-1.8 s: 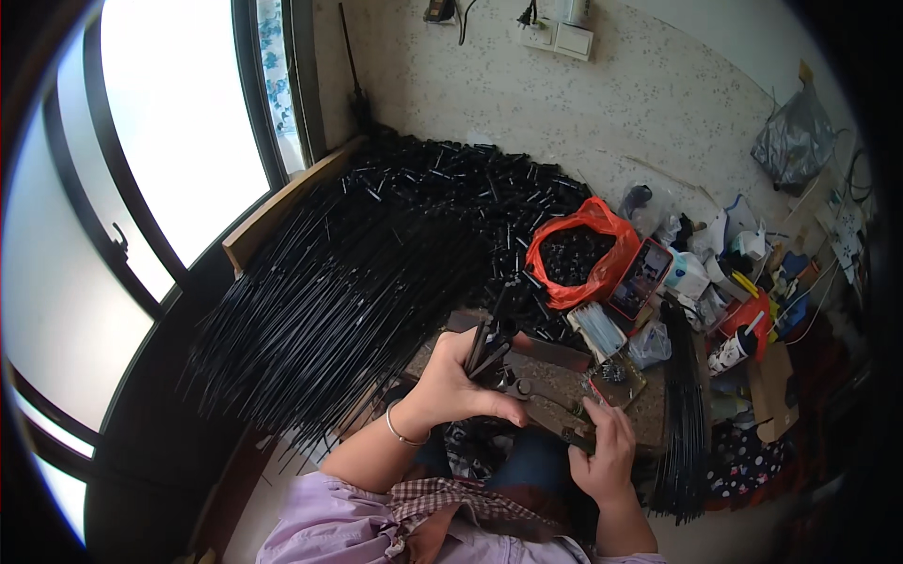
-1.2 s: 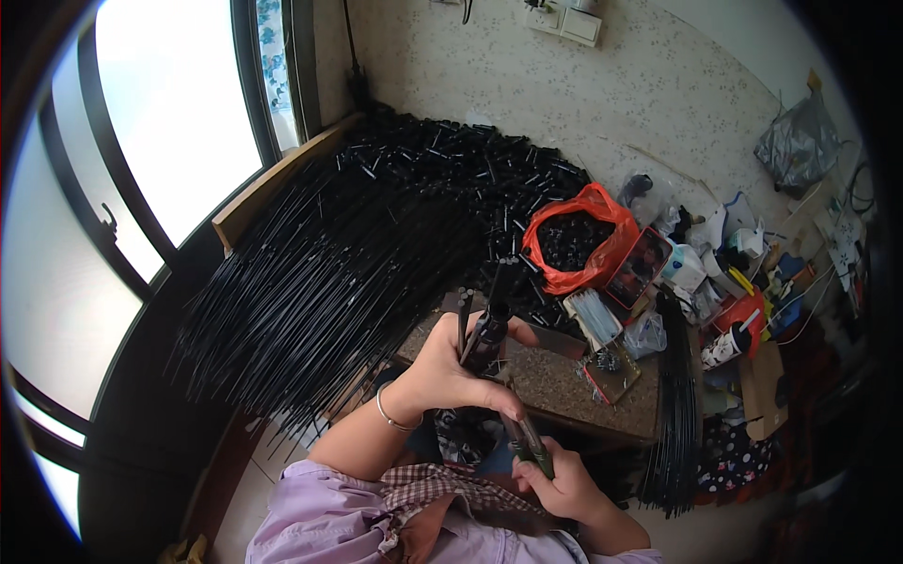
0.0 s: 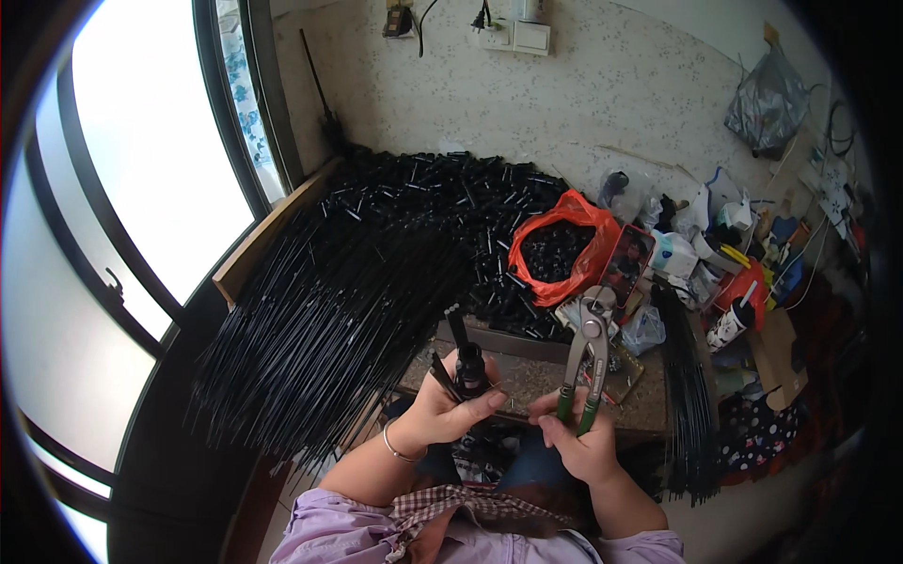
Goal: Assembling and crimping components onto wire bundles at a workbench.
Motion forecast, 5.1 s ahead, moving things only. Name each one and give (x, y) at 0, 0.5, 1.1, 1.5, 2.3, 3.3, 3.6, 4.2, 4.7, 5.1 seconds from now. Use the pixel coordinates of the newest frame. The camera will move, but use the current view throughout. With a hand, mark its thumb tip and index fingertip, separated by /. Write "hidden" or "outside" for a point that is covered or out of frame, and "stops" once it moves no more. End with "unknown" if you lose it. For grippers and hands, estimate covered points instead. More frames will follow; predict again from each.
green-handled pincers: (587, 355) (604, 434) (527, 392) (519, 409) (510, 431) (526, 439) (520, 443) (579, 359) (660, 325) (647, 335)
black umbrella rib bundle with plastic hubs: (467, 369) (477, 387) (435, 352) (445, 344) (471, 344) (475, 359) (495, 364) (477, 378) (479, 380) (481, 401)
left hand: (501, 399)/(486, 377) (511, 423)/(499, 401) (446, 383)/(460, 365) (455, 375)/(460, 354) (499, 368)/(494, 366) (523, 409)/(496, 374) (540, 403)/(516, 383) (524, 414)/(513, 370) (520, 414)/(510, 378) (520, 438)/(516, 398)
right hand: (541, 419)/(542, 407) (521, 408)/(549, 398) (553, 445)/(562, 430) (567, 441)/(560, 429) (522, 466)/(521, 437) (535, 469)/(511, 437) (506, 485)/(499, 483) (597, 375)/(605, 363) (617, 359)/(626, 353) (615, 374)/(619, 372)

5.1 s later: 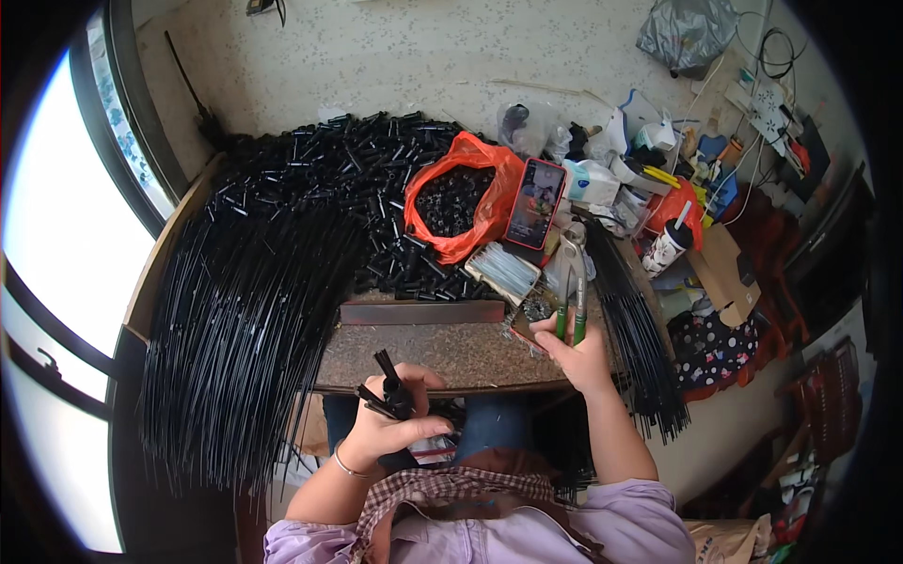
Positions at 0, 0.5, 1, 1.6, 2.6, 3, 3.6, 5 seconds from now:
green-handled pincers: (573, 282) (509, 330) (583, 273) (597, 352) (568, 371) (533, 336) (460, 441) (459, 419)
black umbrella rib bundle with plastic hubs: (394, 396) (395, 387) (420, 390) (491, 428) (450, 405) (443, 416) (371, 380) (360, 380)
left hand: (447, 428)/(432, 385) (447, 411)/(431, 375) (463, 416)/(451, 382) (510, 451)/(491, 362) (496, 437)/(468, 362) (464, 435)/(457, 371) (428, 412)/(406, 383) (421, 401)/(394, 374)
right hand: (543, 332)/(547, 327) (544, 329)/(541, 318) (549, 308)/(558, 306) (508, 380)/(528, 371) (467, 421)/(488, 400) (477, 417)/(489, 387) (482, 469)/(450, 449) (468, 446)/(455, 407)

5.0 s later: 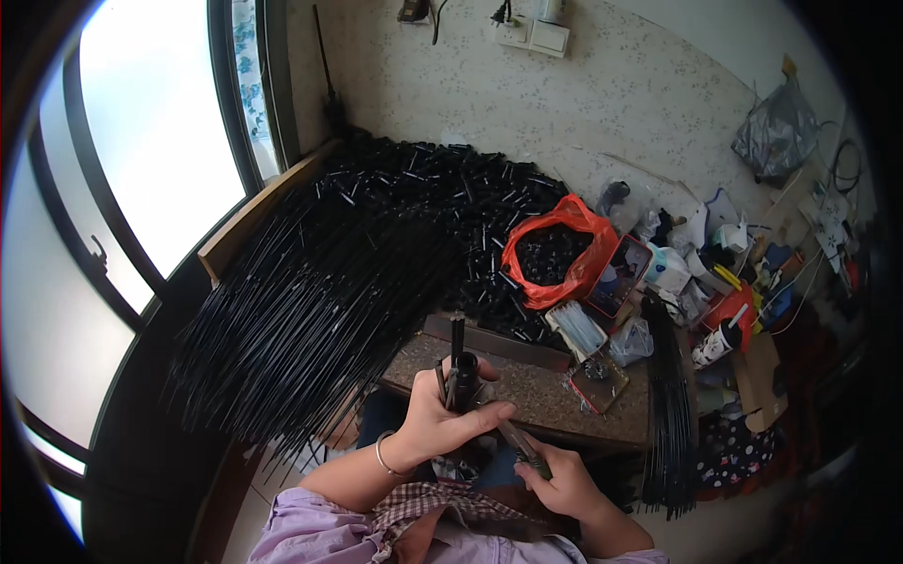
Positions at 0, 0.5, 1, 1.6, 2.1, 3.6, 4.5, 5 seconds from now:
green-handled pincers: (518, 440) (552, 399) (564, 398) stops
black umbrella rib bundle with plastic hubs: (461, 378) (360, 368) (538, 434) (531, 424) (535, 397) (532, 401) (532, 409) (540, 411)
left hand: (510, 408)/(492, 381) (413, 400)/(396, 382) (422, 401)/(443, 404) (539, 409)/(546, 392) (543, 407)/(550, 386) (528, 386)/(544, 371) (514, 403)/(504, 390) (538, 408)/(534, 392)
right hand: (519, 466)/(519, 428) (557, 424)/(575, 415) (722, 433)/(719, 399) (558, 406)/(560, 399) (560, 402)/(555, 392) (545, 417)/(547, 404) (544, 415)/(539, 394) (550, 413)/(553, 389)

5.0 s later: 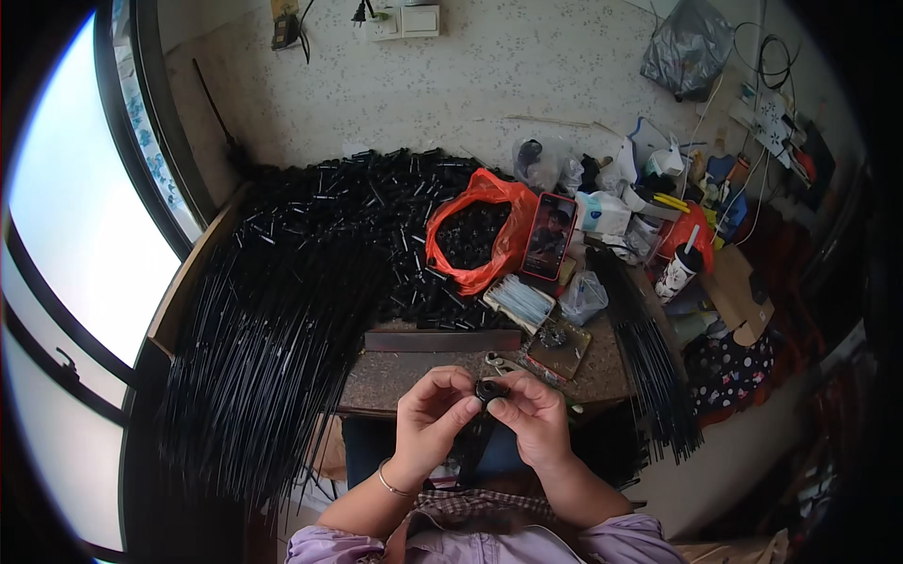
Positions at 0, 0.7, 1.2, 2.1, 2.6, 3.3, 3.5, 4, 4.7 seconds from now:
green-handled pincers: (525, 376) (525, 376) (525, 376) (525, 376) (472, 432) (451, 452) (453, 430) (480, 424) (475, 449)
black umbrella rib bundle with plastic hubs: (483, 406) (467, 428) (450, 432) (432, 421) (385, 410) (389, 413) (362, 411) (398, 401) (412, 402)
left hand: (479, 404)/(470, 389) (466, 429)/(474, 404) (435, 437)/(458, 420) (456, 425)/(453, 428) (361, 377)/(405, 364) (399, 411)/(441, 397) (382, 410)/(408, 389) (453, 441)/(433, 374) (472, 427)/(445, 386)
right hand: (494, 406)/(491, 380) (466, 433)/(487, 406) (471, 434)/(485, 399) (540, 415)/(546, 395) (513, 475)/(523, 463) (474, 512)/(466, 495) (495, 446)/(498, 426) (524, 456)/(521, 432) (492, 481)/(473, 465)

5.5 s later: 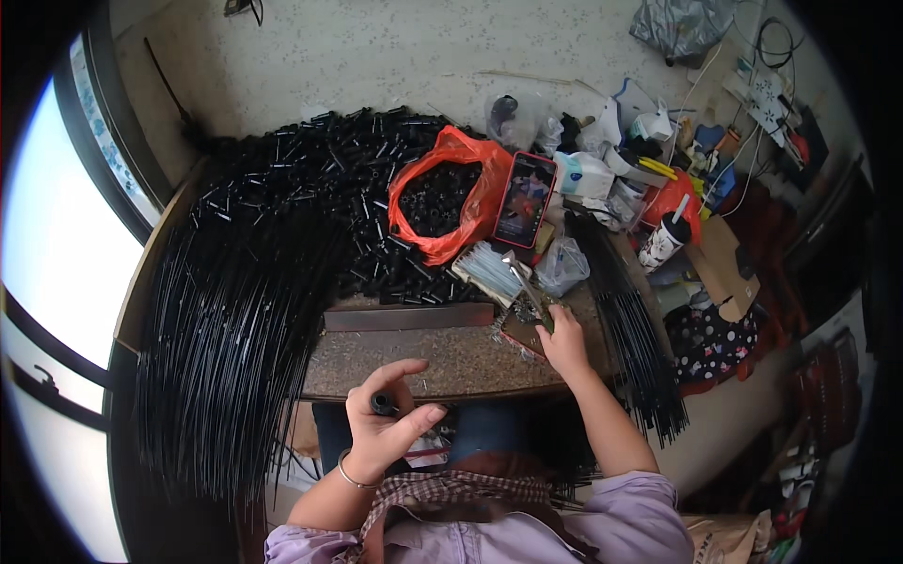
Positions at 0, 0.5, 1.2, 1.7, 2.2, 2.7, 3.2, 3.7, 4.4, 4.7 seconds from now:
green-handled pincers: (529, 292) (502, 309) (518, 357) (532, 371) (530, 431) (431, 443) (445, 429) (425, 445) (470, 354) (471, 363)
black umbrella rib bundle with plastic hubs: (384, 405) (399, 403) (428, 427) (424, 442) (421, 430) (353, 406) (376, 401) (344, 415) (341, 439) (241, 423)
left hand: (442, 408)/(420, 364) (454, 413)/(439, 372) (482, 442)/(456, 377) (484, 464)/(449, 389) (467, 445)/(439, 377) (413, 438)/(394, 377) (414, 401)/(399, 386) (397, 418)/(379, 393) (375, 450)/(390, 403) (279, 449)/(254, 343)
right hand: (541, 324)/(548, 308) (534, 323)/(532, 311) (459, 433)/(473, 407) (445, 446)/(469, 417) (434, 440)/(455, 421) (465, 481)/(448, 469) (492, 451)/(478, 415) (450, 477)/(435, 435) (485, 381)/(503, 356) (481, 397)/(494, 356)

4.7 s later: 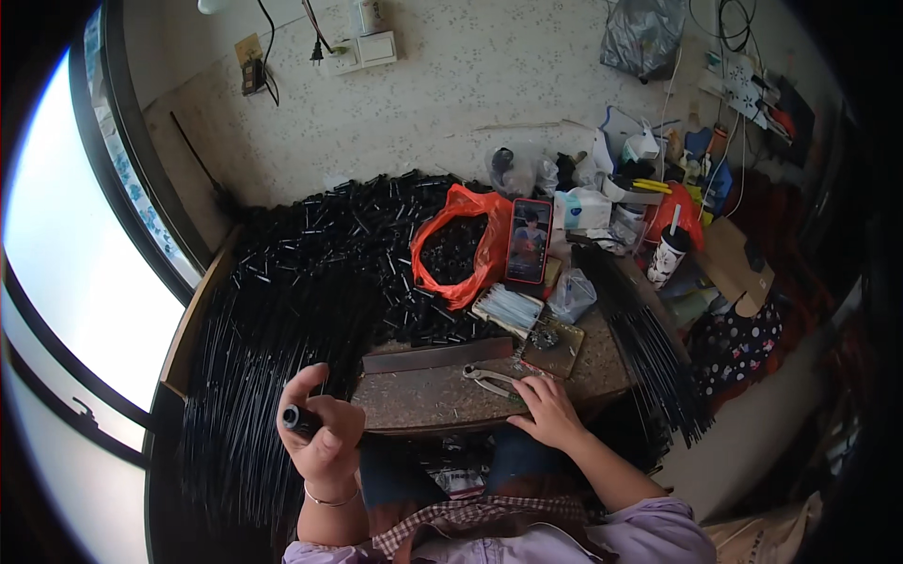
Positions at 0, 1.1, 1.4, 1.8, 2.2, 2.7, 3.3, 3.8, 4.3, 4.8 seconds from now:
handful of loose black umbrella ribs: hidden hidden hidden hidden hidden (260, 284) (376, 287) (422, 332) (480, 409) (463, 388)
left hand: (332, 438)/(313, 362) (270, 393)/(264, 387) (269, 384)/(266, 383) (271, 388)/(261, 387) (261, 381)/(259, 379) (275, 280)/(264, 282) (405, 295)/(399, 291) (423, 316)/(434, 305) (476, 437)/(487, 425) (463, 424)/(454, 394)

